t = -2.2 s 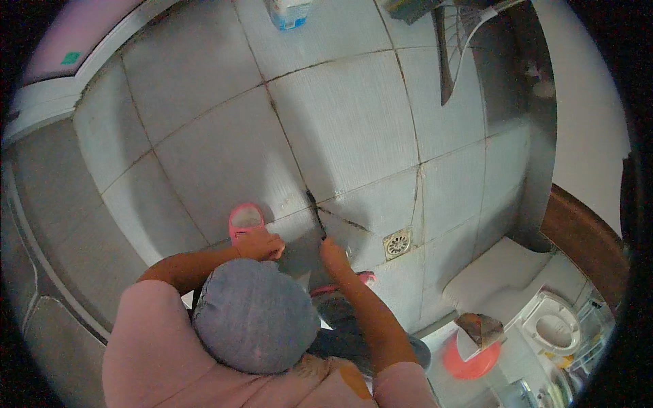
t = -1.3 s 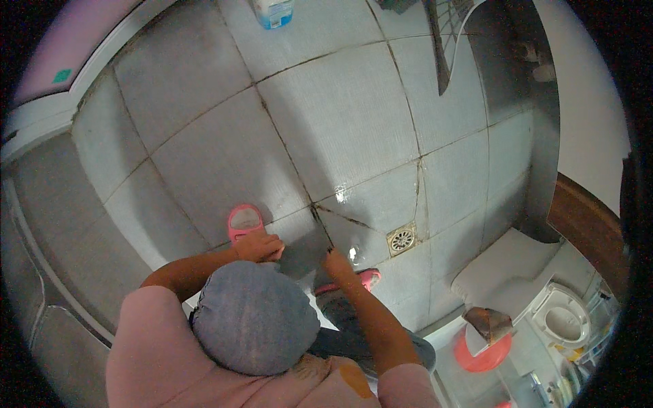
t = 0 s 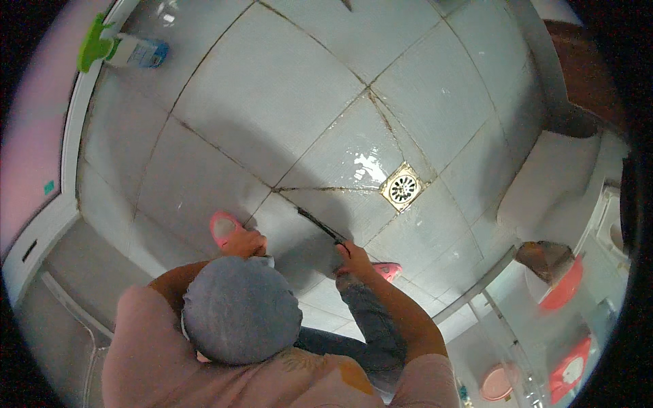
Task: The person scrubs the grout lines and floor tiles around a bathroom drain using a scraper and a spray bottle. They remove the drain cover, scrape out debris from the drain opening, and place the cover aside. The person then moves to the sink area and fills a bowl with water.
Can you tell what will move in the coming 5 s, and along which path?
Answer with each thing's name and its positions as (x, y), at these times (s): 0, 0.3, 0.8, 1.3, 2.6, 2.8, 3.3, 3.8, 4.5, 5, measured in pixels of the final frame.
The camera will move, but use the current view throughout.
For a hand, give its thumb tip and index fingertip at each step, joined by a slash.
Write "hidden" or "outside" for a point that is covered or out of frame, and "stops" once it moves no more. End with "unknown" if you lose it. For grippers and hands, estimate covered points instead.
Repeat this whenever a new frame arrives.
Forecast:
black narrow crevice brush: (321, 225) (320, 235) (326, 235) (360, 260) (332, 257) (282, 220) (309, 204) (354, 188) (255, 166) (225, 130)
right hand: (338, 247)/(340, 248) (338, 257)/(339, 257) (343, 258)/(344, 257) (372, 278)/(373, 279) (350, 269)/(349, 267) (306, 244)/(306, 241) (341, 221)/(343, 219) (382, 201)/(385, 199) (282, 194)/(289, 191) (246, 156)/(254, 153)

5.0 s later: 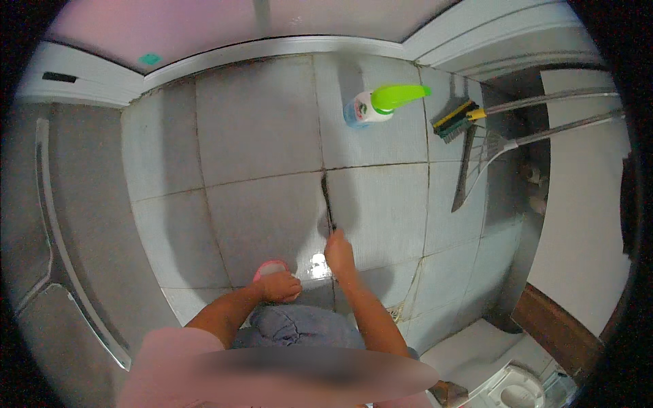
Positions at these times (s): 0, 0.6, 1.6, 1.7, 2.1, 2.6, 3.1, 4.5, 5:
black narrow crevice brush: (329, 203) (332, 211) (321, 209) (332, 167) (354, 174) (381, 166) (333, 174) (364, 168) (384, 167)
right hand: (331, 236)/(335, 237) (331, 247)/(335, 244) (323, 244)/(328, 242) (329, 208)/(334, 198) (375, 193)/(377, 186) (402, 168)/(405, 166) (371, 174)/(374, 172) (395, 168)/(396, 167) (410, 170)/(412, 169)

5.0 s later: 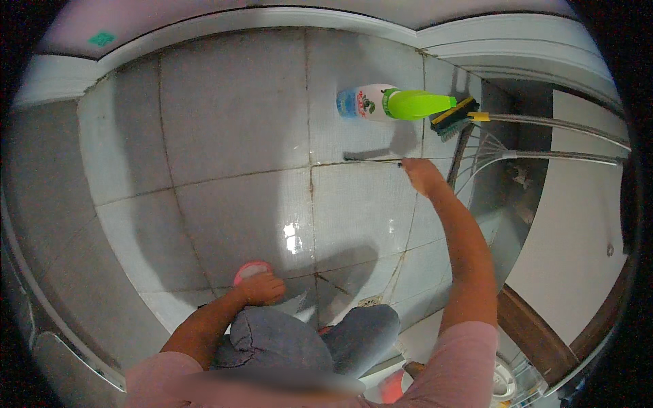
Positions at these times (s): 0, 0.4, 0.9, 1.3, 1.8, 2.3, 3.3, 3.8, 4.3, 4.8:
black narrow crevice brush: (374, 160) (403, 160) (373, 163) (399, 173) (331, 185) (326, 153) (362, 148) (388, 147) (374, 151) (361, 151)
left hand: (277, 297)/(275, 292) (278, 297)/(277, 293) (274, 299)/(274, 294) (272, 297)/(272, 294) (298, 223)/(292, 229) (293, 167)/(289, 164) (338, 150)/(332, 144) (360, 143)/(357, 138) (345, 147)/(344, 143) (334, 153)/(331, 144)
right hand: (402, 166)/(404, 164) (429, 167)/(428, 163) (402, 168)/(401, 167) (409, 207)/(407, 200) (302, 208)/(296, 215) (325, 269)/(322, 261) (330, 329)/(330, 322) (333, 331)/(336, 325) (335, 334)/(338, 327) (334, 336)/(338, 330)

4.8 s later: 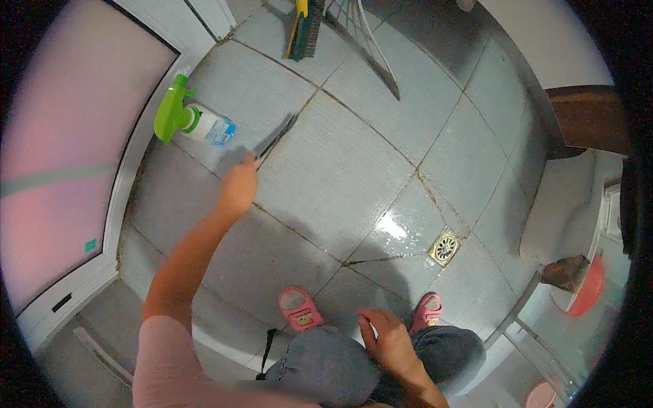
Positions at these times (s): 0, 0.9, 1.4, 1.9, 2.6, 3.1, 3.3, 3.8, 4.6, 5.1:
black narrow crevice brush: (276, 141) (289, 180) (312, 139) (310, 76) (311, 82) (311, 77) (320, 84) (333, 97) (269, 53) (261, 56)
left hand: (254, 166)/(250, 162) (313, 214)/(319, 213) (335, 282)/(341, 277) (334, 310)/(337, 302) (332, 315)/(333, 308) (331, 314)/(332, 305) (329, 316)/(331, 308) (326, 315)/(328, 309) (331, 309)/(330, 306) (332, 308)/(334, 300)
right hand: (363, 323)/(363, 314) (316, 230)/(319, 209) (334, 169)/(335, 148) (345, 101)/(334, 82) (345, 102)/(333, 84) (340, 96)/(328, 77) (353, 105)/(341, 87) (364, 118)/(353, 98) (292, 72)/(290, 61) (291, 77)/(281, 60)

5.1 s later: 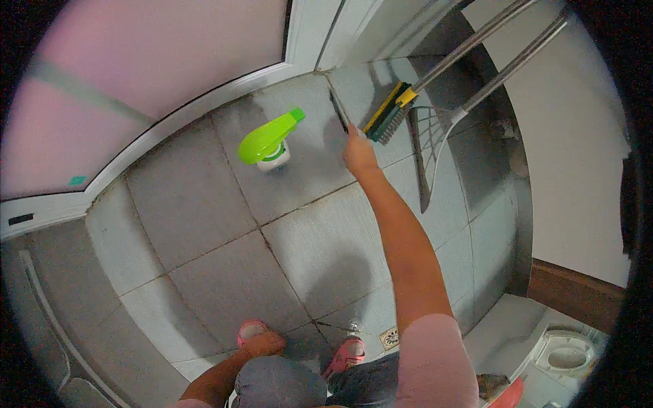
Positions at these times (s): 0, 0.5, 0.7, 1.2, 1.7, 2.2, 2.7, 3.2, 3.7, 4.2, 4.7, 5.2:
black narrow crevice brush: (340, 110) (359, 136) (368, 166) (384, 206) (379, 308) (384, 343) (414, 338) (392, 351) (378, 355) (378, 355) (381, 358) (369, 345)
spray bottle with green trigger: (269, 146) (269, 146) (269, 146) (269, 146) (269, 146) (283, 160) (413, 329) (407, 351) (364, 363) (359, 355) (382, 303) (356, 272)
left hand: (280, 348)/(283, 342) (280, 351)/(280, 345) (277, 352)/(277, 345) (278, 349)/(277, 346) (240, 161)/(220, 134) (279, 149)/(280, 124) (407, 314)/(423, 295) (400, 349)/(409, 339) (371, 361)/(373, 349) (368, 354)/(367, 343) (381, 291)/(393, 271) (355, 260)/(361, 234)
right hand: (352, 146)/(353, 125) (373, 174)/(373, 150) (382, 204)/(382, 181) (398, 244)/(397, 221) (386, 333)/(386, 327) (385, 366)/(386, 359) (405, 357)/(405, 352) (383, 369)/(378, 364) (368, 376)/(365, 370) (368, 374)/(369, 369) (372, 373)/(377, 365) (356, 370)/(370, 358)

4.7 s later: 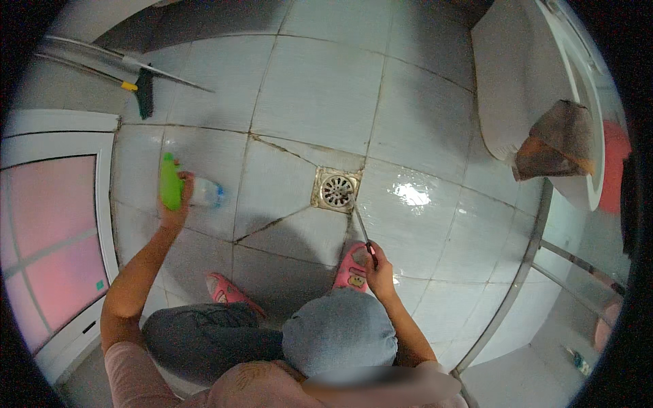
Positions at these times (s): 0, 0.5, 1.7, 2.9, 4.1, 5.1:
black narrow crevice brush: (364, 230) (335, 225) (345, 202) (362, 235) (334, 222) (305, 163)
spray bottle with green trigger: (190, 190) (170, 189) stops
small clump of hair and debris: hidden hidden hidden (327, 218) (307, 205) hidden
left hand: (189, 181)/(179, 162) (167, 184)/(146, 171) (214, 257)/(214, 250) (221, 260)/(223, 251) (297, 215)/(297, 202) (267, 197)/(266, 189)
right hand: (369, 254)/(370, 241) (353, 263)/(353, 238) (359, 237)/(358, 217) (377, 264)/(376, 250) (357, 262)/(354, 242) (332, 202)/(324, 182)

